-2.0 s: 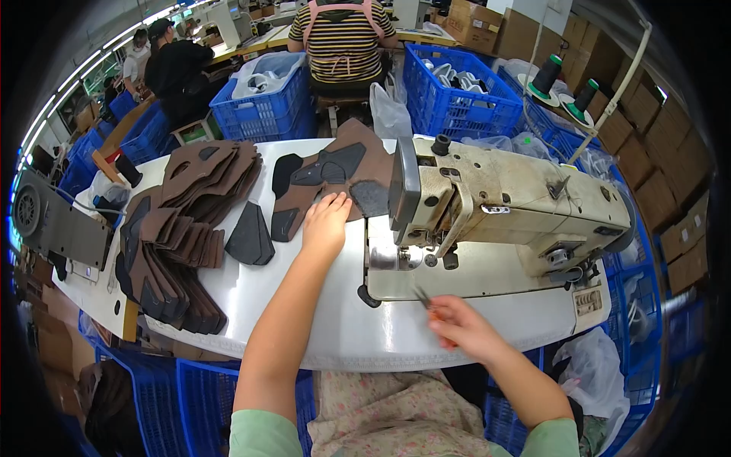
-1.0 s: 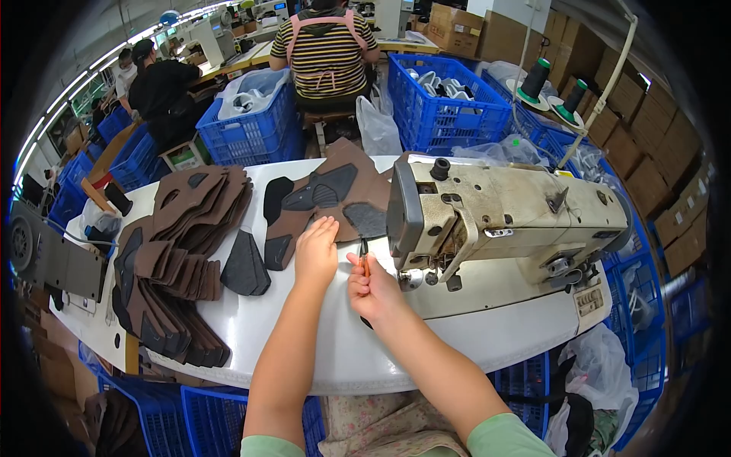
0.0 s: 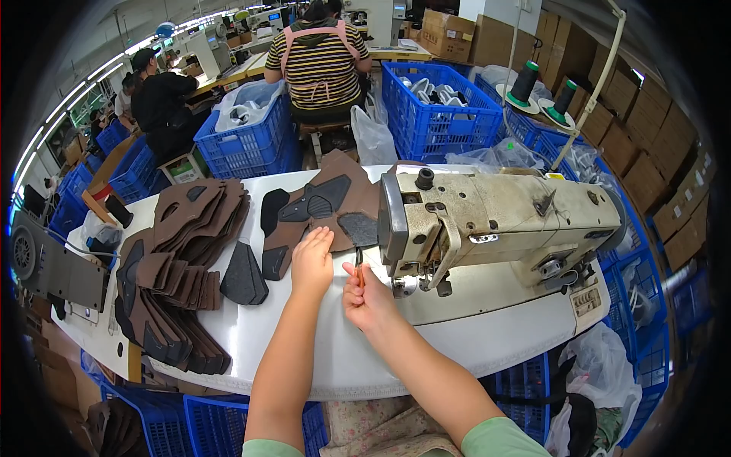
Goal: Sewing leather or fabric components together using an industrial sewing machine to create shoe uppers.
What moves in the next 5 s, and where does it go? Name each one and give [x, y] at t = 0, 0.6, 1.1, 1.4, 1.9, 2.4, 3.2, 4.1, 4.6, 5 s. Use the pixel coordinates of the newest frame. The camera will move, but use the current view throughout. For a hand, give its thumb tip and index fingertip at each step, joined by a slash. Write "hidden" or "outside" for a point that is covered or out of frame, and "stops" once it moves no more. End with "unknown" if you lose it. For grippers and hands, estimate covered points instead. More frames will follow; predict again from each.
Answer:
orange-handled thread snips: [360, 270] [359, 270] [358, 266] [358, 275] [573, 307] [586, 307] stops
brown shoe upper with black panels: [323, 208] [323, 209] [322, 209] [321, 209] [327, 157] [251, 220] [385, 433] [357, 393] [380, 404] [388, 399]
black pentagonal patch: [243, 276] [243, 276] [243, 276] [243, 276] [243, 276] [243, 276] [243, 276] [243, 270] [387, 321] [389, 315]
left hand: [325, 251]/[330, 234] [326, 251]/[331, 233] [326, 253]/[331, 234] [326, 253]/[333, 234] [300, 157]/[298, 154] [198, 188]/[191, 149] [396, 402]/[359, 393] [238, 250]/[216, 235] [390, 339]/[371, 307] [386, 345]/[385, 314]
right hand: [366, 263]/[344, 265] [365, 263]/[344, 267] [362, 258]/[342, 261] [363, 272]/[343, 278] [570, 312]/[565, 307] [498, 372]/[495, 354] [454, 371]/[467, 360] [426, 360]/[437, 328] [404, 359]/[405, 326] [406, 357]/[404, 326]

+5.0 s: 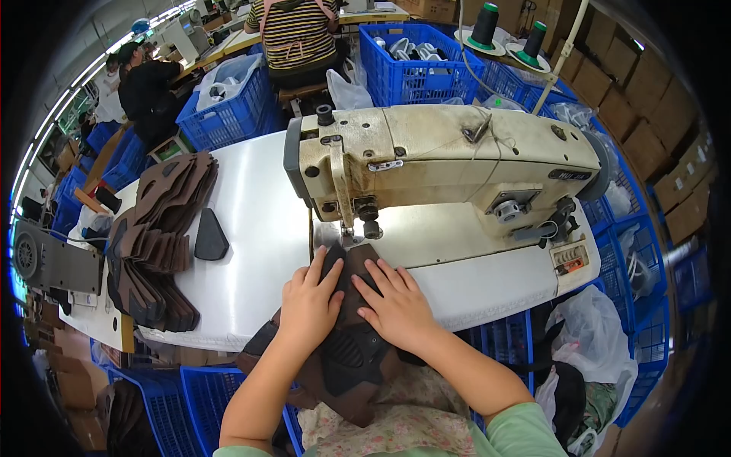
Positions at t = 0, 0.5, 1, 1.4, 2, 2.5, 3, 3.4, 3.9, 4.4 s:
brown shoe upper with black panels: [343, 354] [342, 355] [342, 354] [344, 351] [349, 344] [354, 336] stops
black pentagonal patch: [335, 265] [337, 267] [336, 263] [336, 260] [336, 248] hidden hidden hidden [337, 241] [337, 240]

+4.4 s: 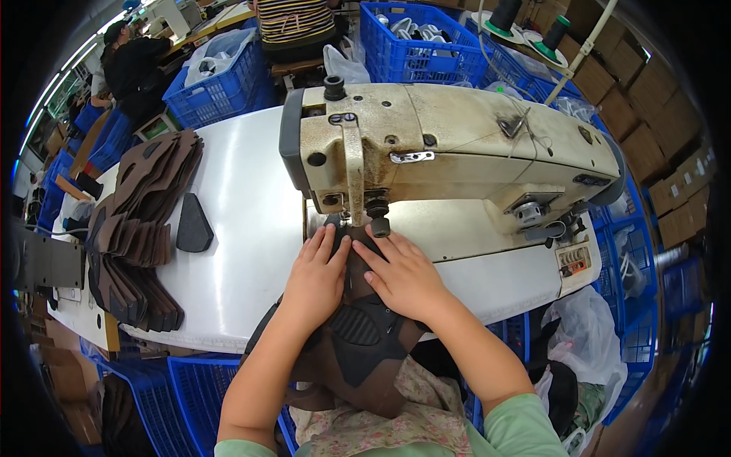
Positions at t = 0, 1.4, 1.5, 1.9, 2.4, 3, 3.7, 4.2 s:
brown shoe upper with black panels: [351, 331] [356, 331] [356, 330] [353, 330] [355, 323] [350, 316] stops
left hand: [340, 268]/[348, 237] [343, 266]/[347, 239] [343, 265]/[347, 238] [326, 292]/[347, 260] [333, 282]/[346, 260] [334, 267]/[346, 258] [331, 281]/[342, 271] [334, 278]/[343, 269]
right hand: [370, 274]/[361, 243] [365, 292]/[369, 253] [365, 292]/[369, 252] [378, 300]/[370, 262] [375, 292]/[368, 258] [370, 279]/[366, 246] unknown

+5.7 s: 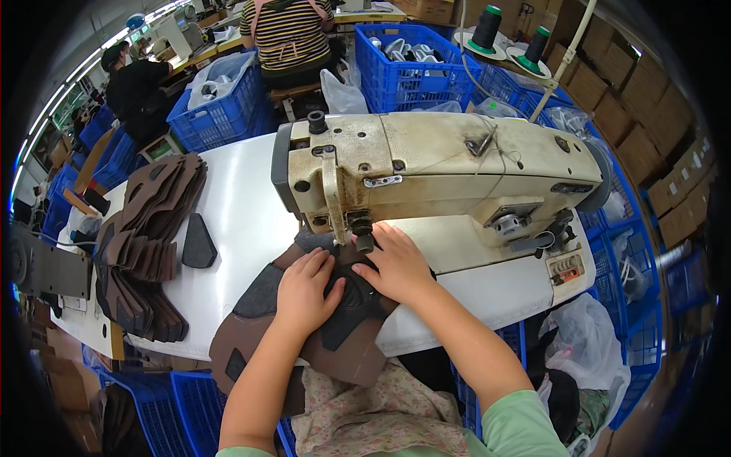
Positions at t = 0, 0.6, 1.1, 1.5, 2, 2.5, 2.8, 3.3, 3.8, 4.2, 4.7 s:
brown shoe upper with black panels: [337, 320] [332, 306] [332, 299] [338, 299] [375, 309] [392, 292] [395, 290] [399, 291] [399, 292] [397, 288] [398, 284]
left hand: [339, 281]/[331, 258] [335, 264]/[330, 247] [334, 260]/[330, 242] [330, 267]/[325, 244] [320, 268]/[319, 243] [308, 259]/[324, 242] [304, 265]/[324, 247] [305, 265]/[322, 248] [304, 261]/[323, 245] [303, 249]/[323, 236] [303, 246]/[320, 236]
right hand: [357, 267]/[360, 238] [353, 256]/[371, 238] [355, 250]/[367, 235] [362, 250]/[363, 230] [366, 244]/[373, 245] [309, 287]/[318, 269] [321, 295]/[324, 289] [328, 305]/[330, 303] [325, 301]/[328, 300] [319, 287]/[322, 285] [319, 281]/[321, 279]

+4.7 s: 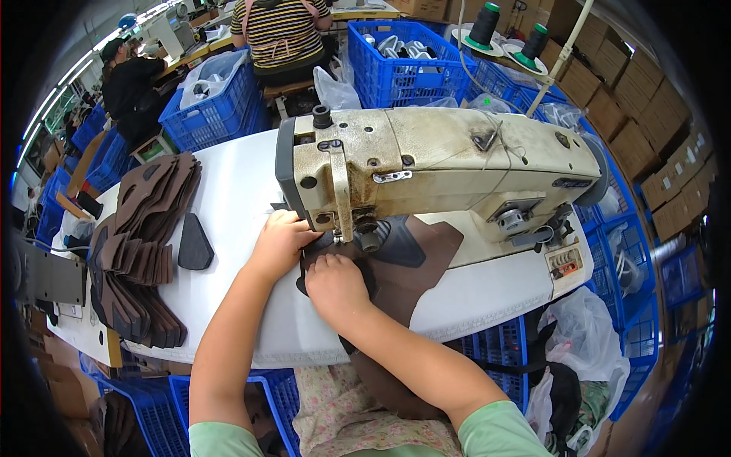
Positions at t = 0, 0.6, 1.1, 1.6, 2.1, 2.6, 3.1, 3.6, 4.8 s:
brown shoe upper with black panels: [400, 281] [389, 291] [391, 288] [405, 273] [399, 248] [411, 248] [415, 247] stops
black pentagonal patch: [319, 238] [314, 240] [312, 239] [316, 249] [328, 260] [329, 259] [330, 263] stops
left hand: [302, 245]/[319, 234] [300, 242]/[320, 230] [302, 241]/[319, 230] [304, 258]/[318, 236] [318, 274]/[321, 247] [325, 280]/[340, 255] [324, 286]/[340, 261] [325, 279]/[336, 254] [322, 285]/[340, 263]
right hand: [320, 280]/[322, 278] [380, 433]/[380, 417] [388, 424]/[445, 340] [401, 301]/[440, 264] [434, 240]/[434, 230] [353, 275]/[352, 262] [364, 282]/[358, 268] [361, 276]/[357, 265] [365, 280]/[362, 272]

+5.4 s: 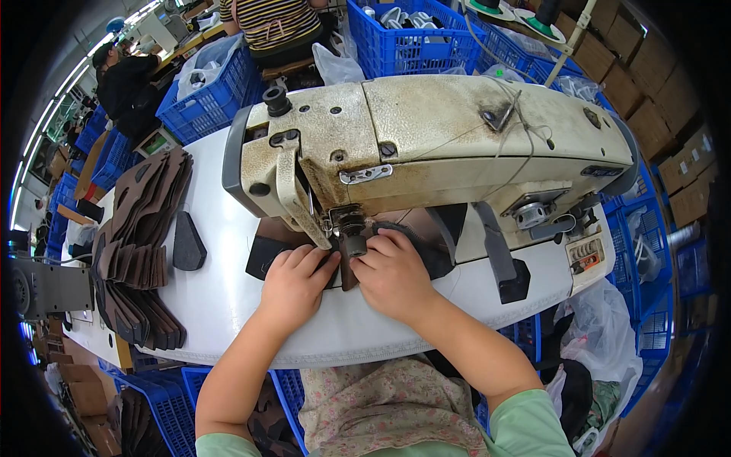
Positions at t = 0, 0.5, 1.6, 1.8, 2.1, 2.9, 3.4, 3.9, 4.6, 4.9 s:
brown shoe upper with black panels: [423, 234] [423, 233] [402, 247] [403, 253] [399, 263] [390, 309] [379, 322] [379, 326] [386, 316] [373, 309]
black pentagonal patch: [328, 259] [328, 258] [312, 253] [312, 246] [304, 235] [316, 244] [317, 248] [318, 253] hidden hidden
left hand: [316, 282]/[337, 257] [315, 282]/[337, 257] [304, 267]/[328, 247] [301, 260]/[325, 242] [291, 252]/[320, 242] [305, 263]/[327, 256] [304, 269]/[323, 262] [299, 275]/[323, 266] [320, 228]/[311, 218] [307, 226]/[300, 217]
right hand: [363, 277]/[358, 267] [363, 277]/[359, 268] [424, 270]/[419, 234] [418, 298]/[406, 255] [431, 283]/[426, 235] [387, 288]/[376, 269] [354, 297]/[358, 260] [355, 302]/[358, 264] [405, 319]/[405, 292] [569, 276]/[567, 264]

